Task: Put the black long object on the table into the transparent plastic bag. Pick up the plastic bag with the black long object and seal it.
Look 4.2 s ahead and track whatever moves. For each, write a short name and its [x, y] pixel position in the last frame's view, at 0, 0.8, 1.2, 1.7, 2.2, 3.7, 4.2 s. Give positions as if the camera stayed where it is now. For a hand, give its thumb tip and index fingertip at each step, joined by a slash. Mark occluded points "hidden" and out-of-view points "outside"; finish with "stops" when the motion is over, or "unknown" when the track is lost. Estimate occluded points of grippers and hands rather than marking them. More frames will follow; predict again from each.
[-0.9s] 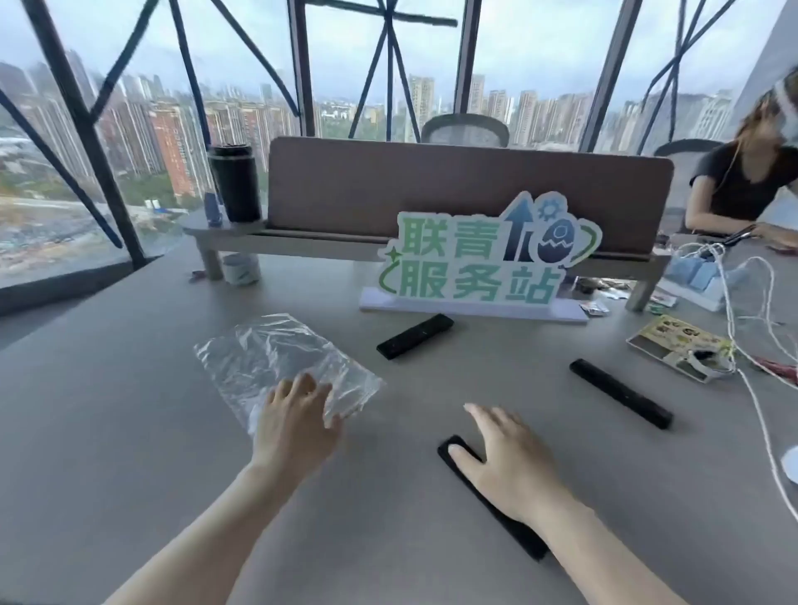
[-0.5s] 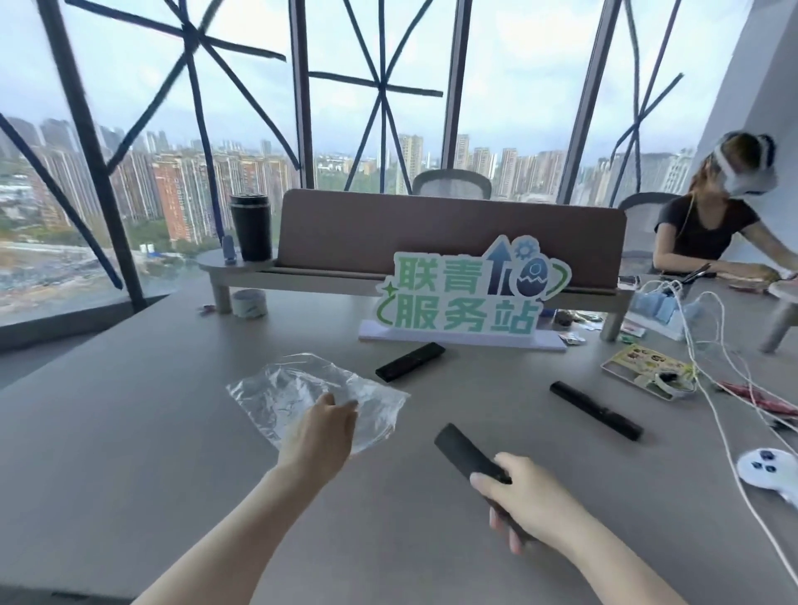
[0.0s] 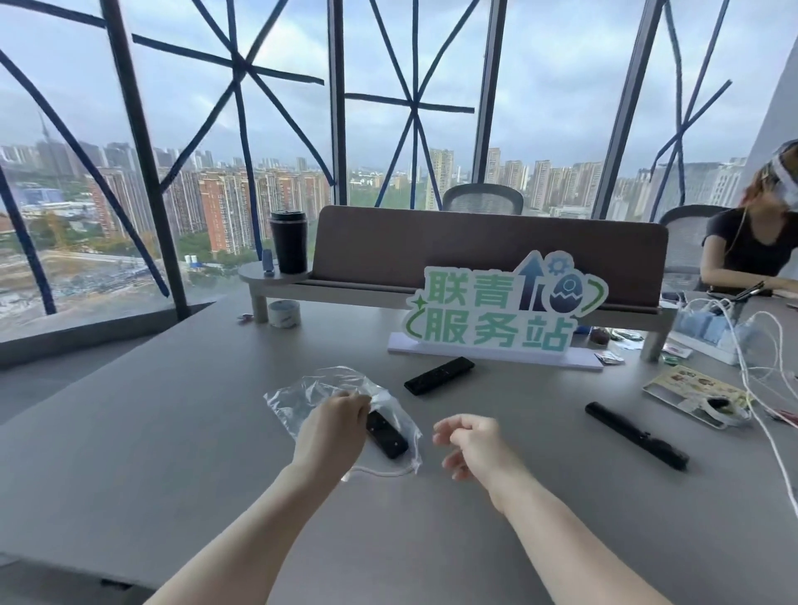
transparent plastic zip bag: [343, 419] [344, 409] [352, 413] [369, 420] [392, 429] [442, 373] [526, 455]
long black remote control: [439, 375] [446, 378] [437, 469] [418, 454] [418, 454] hidden hidden
left hand: [360, 403]/[366, 410] [362, 384]/[367, 395] [394, 386]/[396, 398] [422, 388]/[424, 412] [456, 395]/[455, 414] [382, 293]/[381, 288] [419, 329]/[424, 335]
right hand: [457, 442]/[435, 434] [439, 378]/[447, 387] [395, 464]/[413, 473] [577, 432]/[558, 413] [634, 457]/[650, 469] [521, 299]/[518, 293] [611, 327]/[635, 347]

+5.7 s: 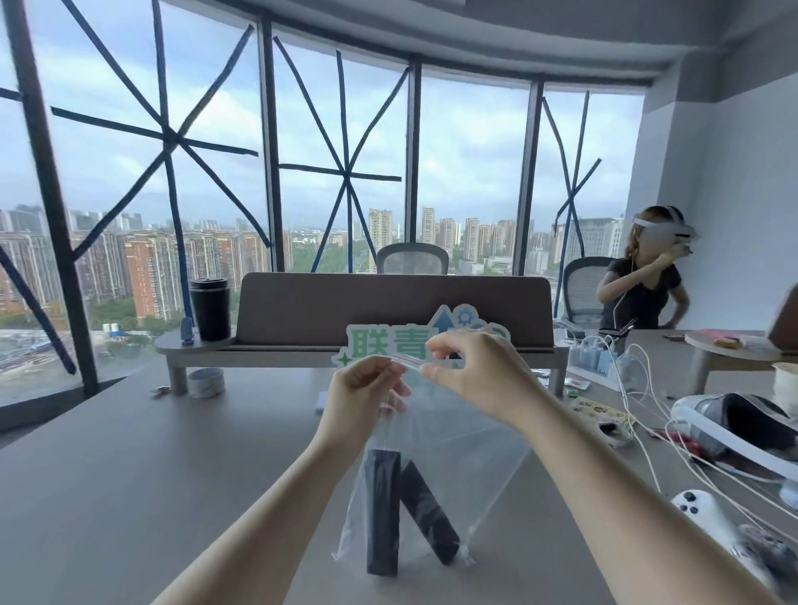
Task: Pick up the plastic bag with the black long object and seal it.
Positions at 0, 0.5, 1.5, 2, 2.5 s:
transparent plastic zip bag: [428, 464] [420, 458] [348, 431] [258, 446] [212, 448]
left hand: [399, 368]/[405, 377] [394, 349]/[401, 358] [288, 328]/[300, 331] [168, 344]/[178, 346] [180, 349]/[189, 354]
right hand: [420, 365]/[423, 353] [402, 350]/[411, 360] [422, 351]/[431, 364] [426, 334]/[442, 358] [287, 391]/[295, 403]

